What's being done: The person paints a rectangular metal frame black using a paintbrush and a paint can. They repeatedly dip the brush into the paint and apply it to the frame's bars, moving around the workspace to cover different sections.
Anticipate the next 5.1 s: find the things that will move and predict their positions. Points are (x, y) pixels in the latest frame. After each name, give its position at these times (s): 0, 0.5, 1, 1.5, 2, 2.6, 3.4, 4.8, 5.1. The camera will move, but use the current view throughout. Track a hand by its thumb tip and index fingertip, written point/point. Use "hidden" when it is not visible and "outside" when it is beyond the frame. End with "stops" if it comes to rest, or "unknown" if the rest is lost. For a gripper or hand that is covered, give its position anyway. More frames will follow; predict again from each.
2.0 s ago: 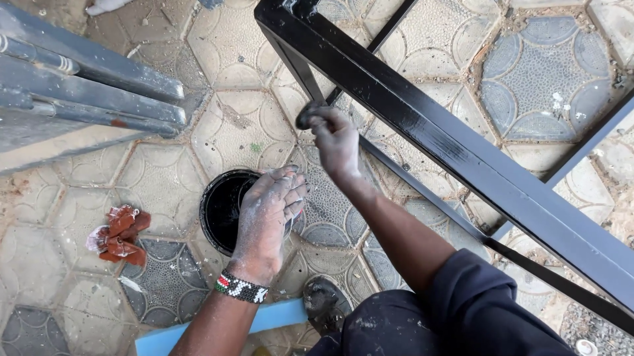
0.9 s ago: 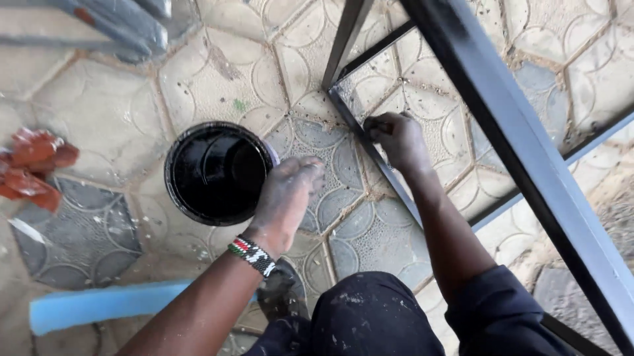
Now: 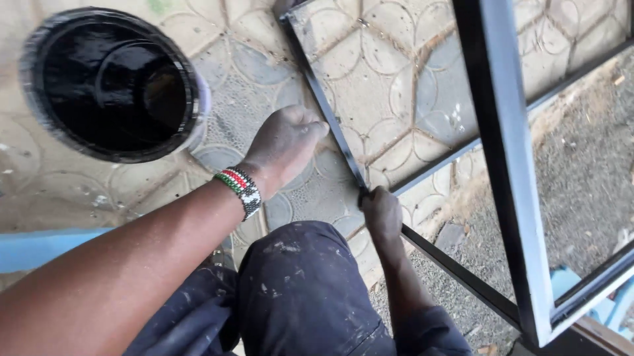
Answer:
paint-soaked orange rag: (365, 197) (344, 150) (297, 24) (333, 4) outside hidden hidden hidden (298, 38)
left hand: (323, 131)/(321, 133) (302, 126)/(303, 128) (283, 101)/(291, 100) (251, 42)/(268, 42) outside outside outside outside outside
right hand: (369, 199)/(372, 200) (350, 146)/(349, 153) (292, 27)/(297, 29) (337, 11)/(329, 14) outside (263, 13)/(274, 2) (263, 22)/(276, 30) (312, 7)/(314, 4) (293, 37)/(298, 36)

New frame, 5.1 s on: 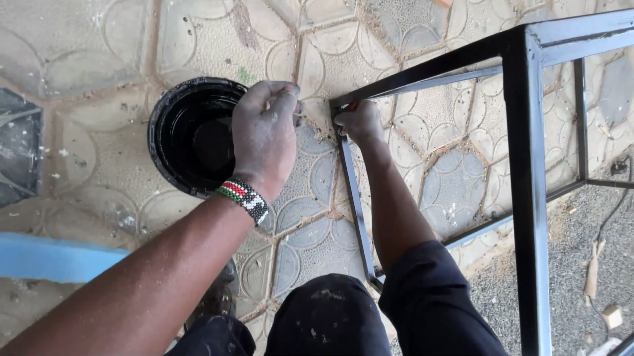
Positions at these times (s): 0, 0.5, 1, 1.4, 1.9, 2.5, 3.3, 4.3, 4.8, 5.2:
black paint can: (199, 135) (199, 135) (227, 127) (256, 162) (265, 170) (267, 165) (271, 156) (272, 151) (270, 150) (247, 133)
paint-soaked orange rag: (342, 123) (359, 215) (277, 142) (244, 138) (249, 150) (259, 173) (259, 170) (270, 185) (259, 171) (371, 134)
left hand: (293, 89)/(301, 88) (266, 94)/(274, 93) (165, 122)/(178, 113) (208, 135)/(222, 118) (223, 137)/(241, 124) (220, 134)/(237, 120) (218, 133)/(232, 118) (223, 132)/(235, 114) (220, 139)/(232, 118) (196, 128)/(197, 108)
right hand: (338, 121)/(342, 121) (358, 213)/(362, 216) (272, 158)/(265, 135) (248, 149)/(243, 133) (249, 148)/(249, 141) (262, 158)/(263, 160) (268, 161)/(267, 163) (276, 172)/(278, 172) (258, 172)/(261, 170) (374, 144)/(368, 125)

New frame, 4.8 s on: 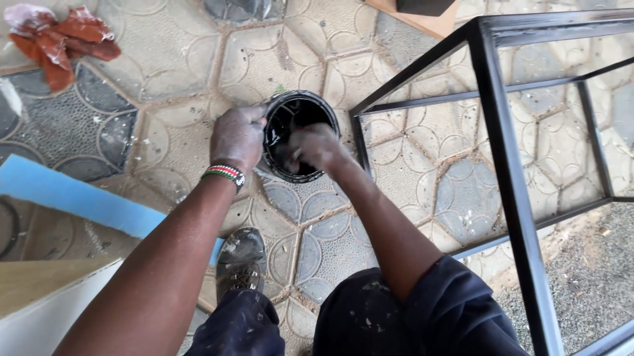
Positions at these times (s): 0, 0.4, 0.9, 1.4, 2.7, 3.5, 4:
black paint can: (296, 136) (279, 128) (270, 118) stops
paint-soaked orange rag: (287, 154) (377, 120) (447, 75) (364, 120) (432, 34) (424, 39) (420, 42)
left hand: (260, 122)/(269, 110) (242, 119)/(243, 107) (308, 101)/(302, 82) (339, 112)/(340, 100) (336, 109)/(342, 114) (341, 55)/(344, 57) (337, 33)/(343, 32)
right hand: (286, 155)/(289, 155) (379, 128)/(374, 113) (446, 62)/(446, 78) (365, 119)/(371, 121) (416, 62)/(441, 30) (342, 122)/(345, 124) (413, 66)/(422, 42)

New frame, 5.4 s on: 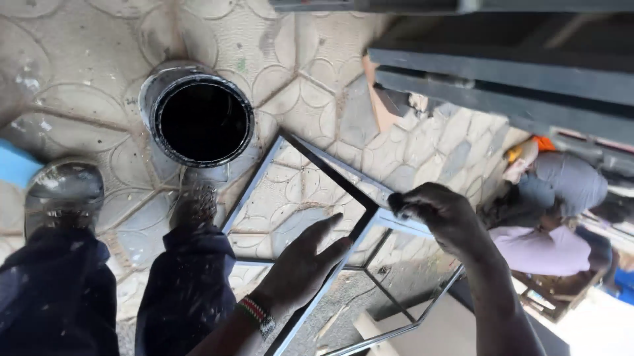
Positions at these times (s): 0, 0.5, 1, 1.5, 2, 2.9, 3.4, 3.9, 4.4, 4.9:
paint-soaked orange rag: (399, 205) (333, 143) (299, 115) (295, 107) (313, 127) (318, 145) (413, 199) (401, 191) (425, 202) (388, 205)
left hand: (344, 237)/(338, 211) (327, 154)/(317, 150) (300, 141)/(295, 144) (293, 142)/(289, 146) (288, 138)/(286, 142) (292, 143)/(291, 148) (318, 174)/(315, 174) (331, 211)/(327, 201) (319, 249)/(319, 234) (300, 268)/(299, 251)
right hand: (403, 203)/(397, 200) (331, 139)/(326, 141) (295, 113)/(294, 111) (292, 103)/(290, 102) (323, 136)/(322, 137) (331, 149)/(331, 149) (413, 195)/(406, 196) (403, 185)/(403, 189) (426, 193)/(424, 197) (388, 205)/(395, 201)

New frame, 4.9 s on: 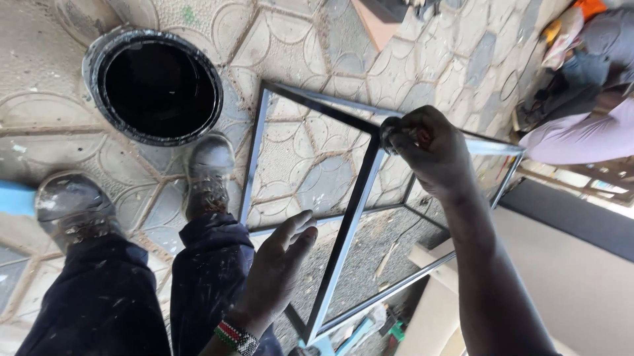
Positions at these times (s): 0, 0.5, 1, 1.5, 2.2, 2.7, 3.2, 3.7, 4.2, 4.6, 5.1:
paint-soaked orange rag: (398, 135) (329, 284) outside (270, 345) (332, 163) (320, 110) (297, 180) (418, 120) (349, 173) (235, 144) (182, 65)
left hand: (311, 232)/(311, 213) (288, 303)/(287, 277) (264, 346)/(262, 326) (242, 319)/(242, 306) (215, 251)/(221, 239) (209, 227)/(219, 217) (216, 221)/(222, 210) (306, 203)/(310, 189) (266, 205)/(271, 194) (198, 186)/(204, 177) (156, 173)/(167, 157)
right hand: (398, 135)/(406, 128) (324, 291)/(336, 289) outside (274, 345)/(269, 343) (341, 164)/(336, 155) (326, 117)/(316, 106) (308, 188)/(308, 176) (412, 108)/(421, 115) (346, 175)/(360, 172) (238, 148)/(235, 129) (192, 84)/(186, 77)

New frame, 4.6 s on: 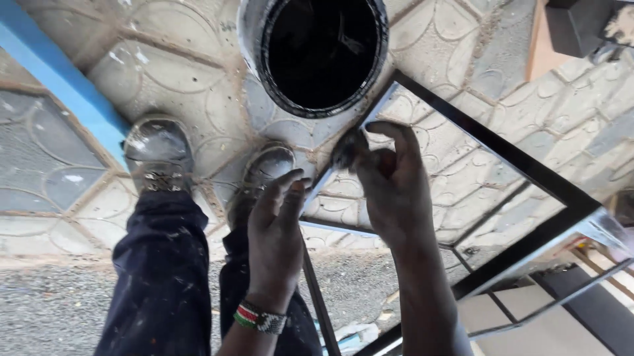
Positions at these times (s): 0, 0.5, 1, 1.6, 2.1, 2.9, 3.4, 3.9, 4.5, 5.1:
paint-soaked orange rag: (357, 152) (318, 32) (310, 35) (292, 79) (297, 83) (289, 73) (295, 142) (382, 125) (338, 161) (327, 179)
left hand: (298, 187)/(303, 174) (265, 158)/(280, 141) (249, 157)/(266, 143) (243, 160)/(257, 147) (242, 169)/(254, 155) (248, 173)/(259, 157) (259, 177)/(253, 159) (355, 208)/(341, 197) (328, 208)/(318, 196) (313, 219)/(306, 210)
right hand: (360, 160)/(364, 135) (319, 57)/(315, 46) (307, 65)/(314, 54) (298, 60)/(298, 67) (294, 75)/(306, 82) (285, 98)/(289, 86) (298, 152)/(301, 148) (377, 124)/(380, 127) (336, 163)/(338, 167) (328, 181)/(322, 181)

